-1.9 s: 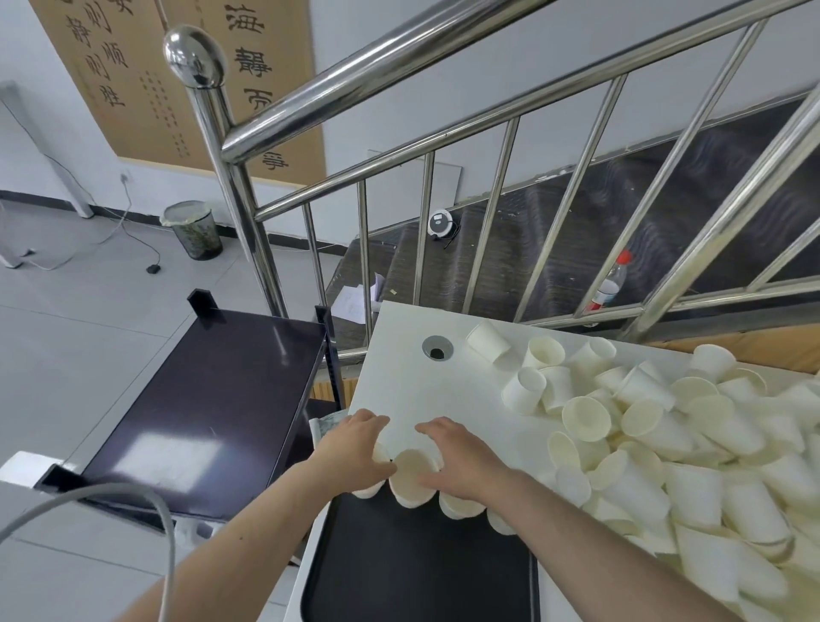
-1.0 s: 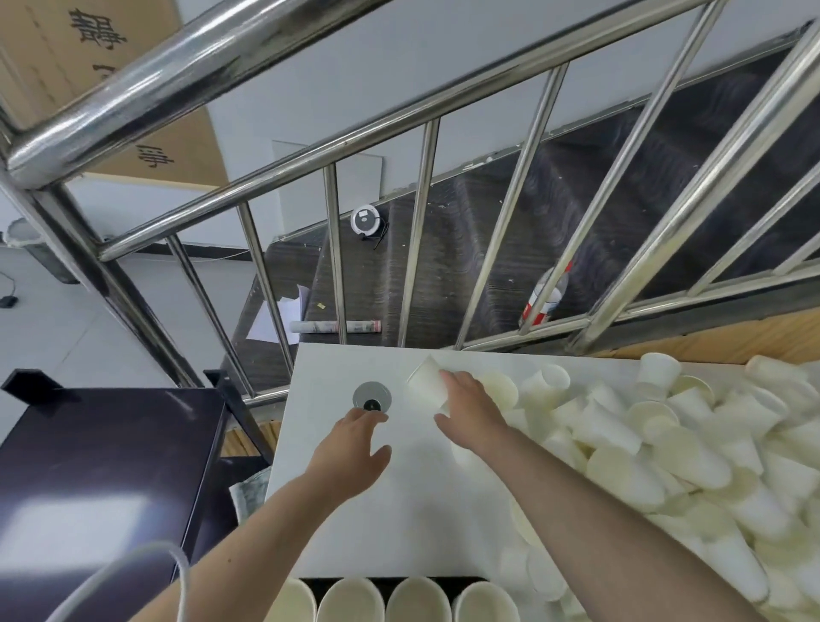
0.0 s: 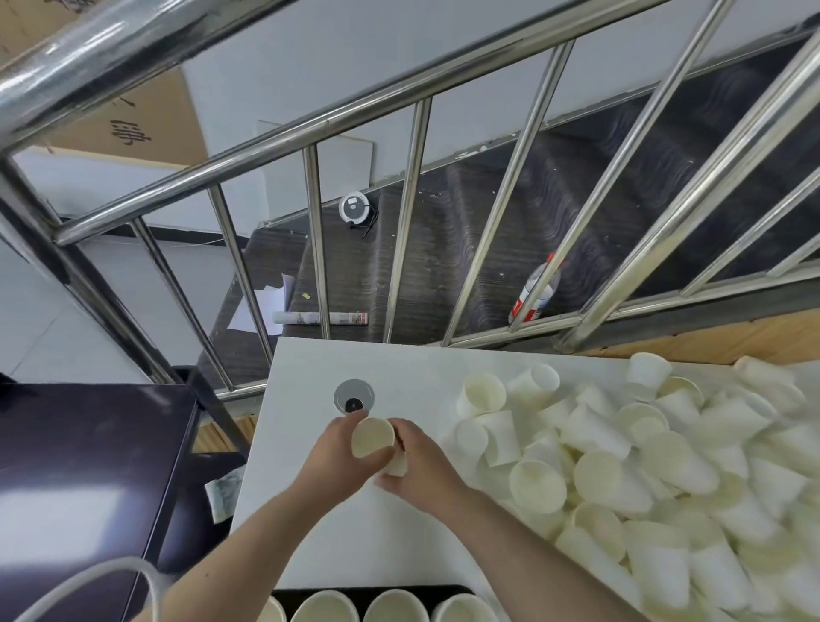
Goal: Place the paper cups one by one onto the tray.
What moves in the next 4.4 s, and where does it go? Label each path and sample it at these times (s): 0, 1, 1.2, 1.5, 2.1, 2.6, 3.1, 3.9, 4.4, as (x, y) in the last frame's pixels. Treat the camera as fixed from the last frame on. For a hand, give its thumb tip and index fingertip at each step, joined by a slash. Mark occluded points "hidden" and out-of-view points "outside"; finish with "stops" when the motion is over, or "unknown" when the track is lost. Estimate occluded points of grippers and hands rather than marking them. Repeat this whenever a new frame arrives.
white paper cup: (377, 442) (360, 488) (360, 488) (360, 488) (369, 489) (406, 599) outside outside (388, 618)
white paper cup: (468, 441) (423, 441) (409, 445) (416, 463) (433, 465) (461, 502) (475, 621) (457, 620) (463, 620)
left hand: (389, 446)/(366, 404) (415, 467)/(390, 401) (415, 470)/(399, 406) (422, 489)/(418, 419) (372, 485)/(376, 426) (406, 549)/(403, 466) outside/(421, 563) outside/(414, 592) outside/(471, 552)
right hand: (375, 471)/(379, 428) (445, 427)/(435, 418) (442, 427)/(437, 425) (434, 456)/(423, 443) (422, 496)/(421, 432) (461, 541)/(445, 465) outside/(454, 585) outside/(454, 583) (524, 614)/(517, 536)

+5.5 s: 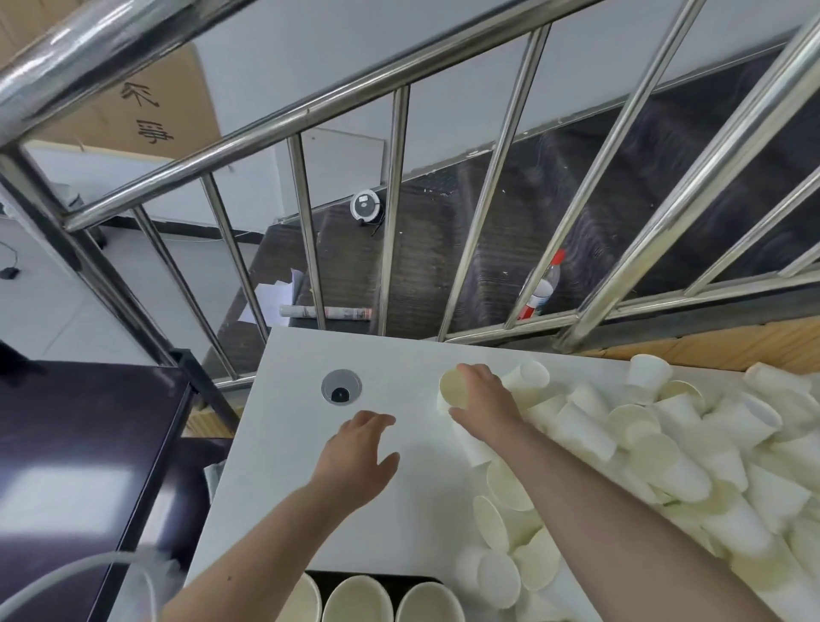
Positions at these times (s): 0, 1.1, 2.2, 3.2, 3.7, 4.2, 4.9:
white paper cup: (455, 390) (393, 451) (363, 462) (199, 600) (223, 599) (229, 596) (205, 596)
white paper cup: (474, 444) (462, 433) (428, 457) outside (281, 618) (283, 608) (270, 595)
left hand: (396, 446)/(394, 410) (397, 466)/(390, 405) (370, 488)/(361, 419) outside/(191, 553) outside/(221, 550) outside/(220, 549) outside/(402, 549)
right hand: (451, 406)/(459, 364) (457, 441)/(467, 412) (425, 482)/(413, 417) outside/(268, 566) outside/(270, 555) outside/(280, 559) (507, 601)/(502, 539)

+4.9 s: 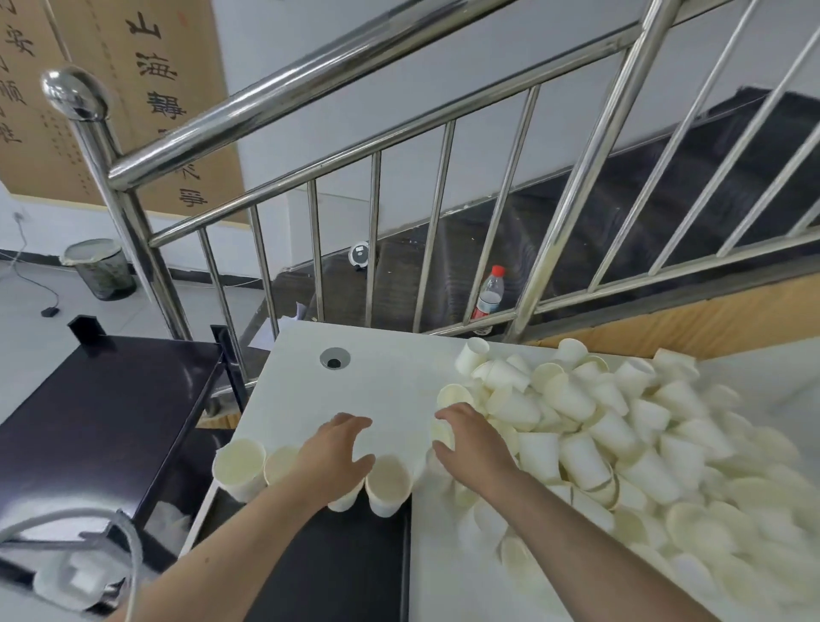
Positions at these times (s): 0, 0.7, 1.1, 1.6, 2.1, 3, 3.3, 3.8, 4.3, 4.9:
white paper cup: (456, 399) (457, 404) (459, 406) (427, 391) (429, 396) (419, 402) (382, 407) (340, 457) (341, 478) (342, 482)
white paper cup: hidden hidden hidden (520, 395) (502, 396) (494, 380) (448, 388) (394, 449) (389, 476) (388, 480)
left hand: (373, 447)/(370, 410) (425, 405)/(425, 384) (435, 405)/(430, 379) (430, 398)/(426, 355) (437, 401)/(427, 361) (427, 411)/(420, 362) (393, 419)/(389, 370) (346, 467)/(353, 416) (349, 489)/(355, 432) (350, 472)/(358, 433)
right hand: (434, 435)/(435, 407) (464, 388)/(473, 384) (481, 388)/(471, 386) (461, 372)/(463, 359) (498, 412)/(500, 378) (489, 398)/(495, 353) (441, 410)/(437, 359) (388, 464)/(376, 413) (385, 495)/(377, 432) (392, 480)/(388, 440)

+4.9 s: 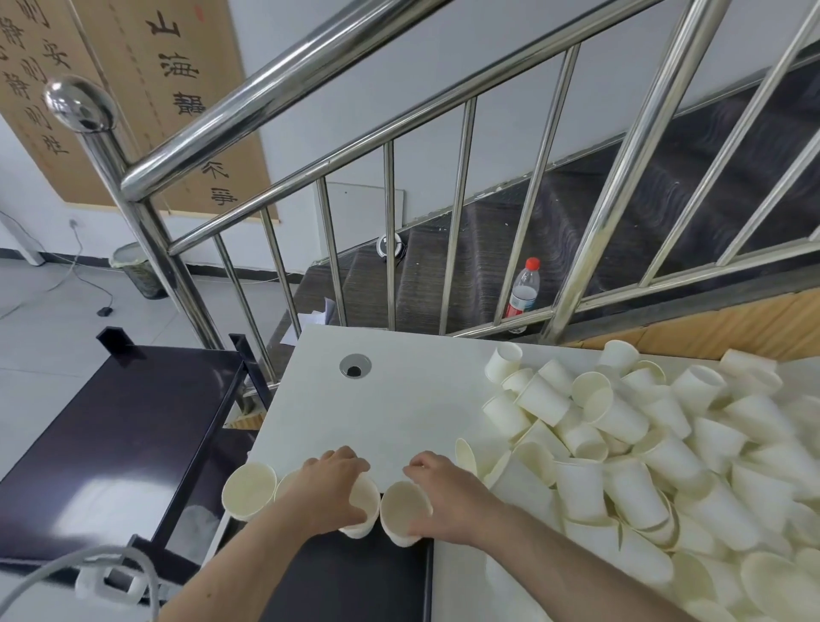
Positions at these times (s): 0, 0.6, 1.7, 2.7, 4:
white paper cup: (543, 400) (539, 396) (433, 413) (398, 438) (273, 510)
white paper cup: (471, 458) (471, 458) (471, 458) (454, 434) (335, 530)
left hand: (362, 505)/(372, 457) (451, 431)/(454, 407) (442, 406)/(421, 372) (396, 441)/(398, 395) (268, 546)/(255, 466)
right hand: (407, 517)/(405, 468) (530, 408)/(542, 370) (454, 424)/(456, 384) (468, 422)/(458, 406) (322, 556)/(322, 472)

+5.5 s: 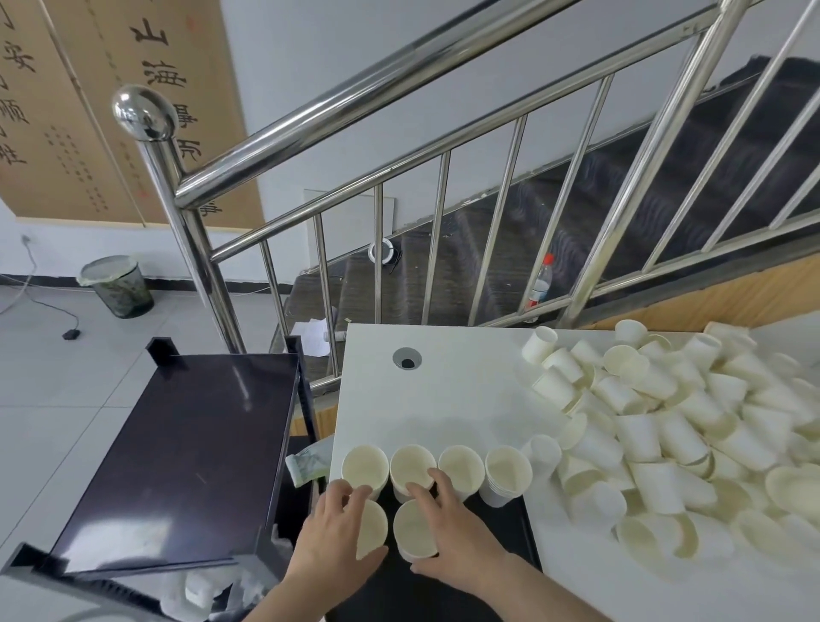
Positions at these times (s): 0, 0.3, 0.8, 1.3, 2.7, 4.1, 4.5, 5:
white paper cup: (579, 473) (579, 473) (579, 473) (575, 438) (549, 419) (487, 511) (471, 536) (468, 532)
white paper cup: hidden hidden hidden (649, 431) (601, 423) (542, 517) (520, 535) (511, 533)
left hand: (389, 546)/(373, 487) (399, 513)/(386, 475) (493, 473)/(501, 438) (562, 448)/(557, 417) (574, 421)/(547, 385) (514, 532)/(503, 466) (491, 579)/(491, 508) outside/(488, 533)
right hand: (414, 562)/(408, 483) (429, 528)/(427, 457) (561, 447)/(573, 402) (579, 450)/(574, 394) (616, 422)/(624, 399) (537, 534)/(540, 479) (523, 555)/(519, 474) (520, 559)/(508, 478)

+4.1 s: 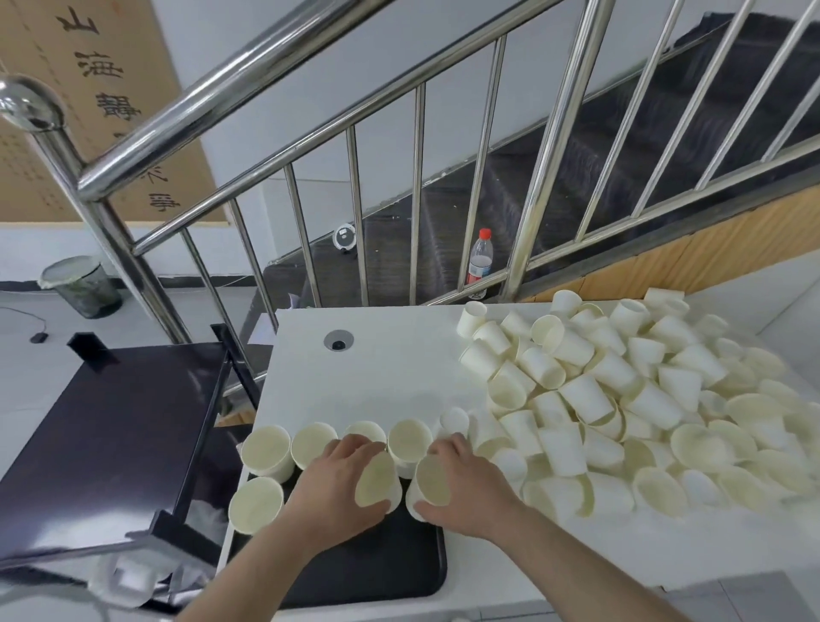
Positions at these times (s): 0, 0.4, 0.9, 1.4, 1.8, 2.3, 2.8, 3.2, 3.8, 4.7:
white paper cup: (377, 481) (372, 507) (372, 503) (374, 500) (349, 490) (349, 490) (349, 490) hidden hidden hidden
white paper cup: (432, 483) (418, 503) (412, 502) (411, 499) stops
white paper cup: (452, 425) (452, 425) (452, 425) (452, 425) (452, 425) (452, 425) (456, 422) (451, 374) (454, 381) (435, 386)
white paper cup: (488, 433) (488, 433) (488, 433) (488, 433) (488, 433) (488, 433) (488, 433) (488, 433) (488, 433) (469, 423)
left hand: (387, 499)/(387, 437) (376, 545)/(385, 478) (377, 586)/(383, 503) (375, 558)/(383, 498) (423, 489)/(434, 456) (463, 428)/(461, 396) (455, 419)/(453, 393) (451, 371)/(430, 362) (466, 397)/(445, 350) (442, 400)/(427, 359)
right hand: (414, 499)/(430, 448) (411, 521)/(415, 445) (410, 525)/(406, 449) (422, 526)/(414, 450) (473, 499)/(481, 430) (521, 426)/(522, 375) (517, 399)/(509, 365) (482, 383)/(479, 367) (476, 389)/(459, 390) (488, 401)/(478, 407)

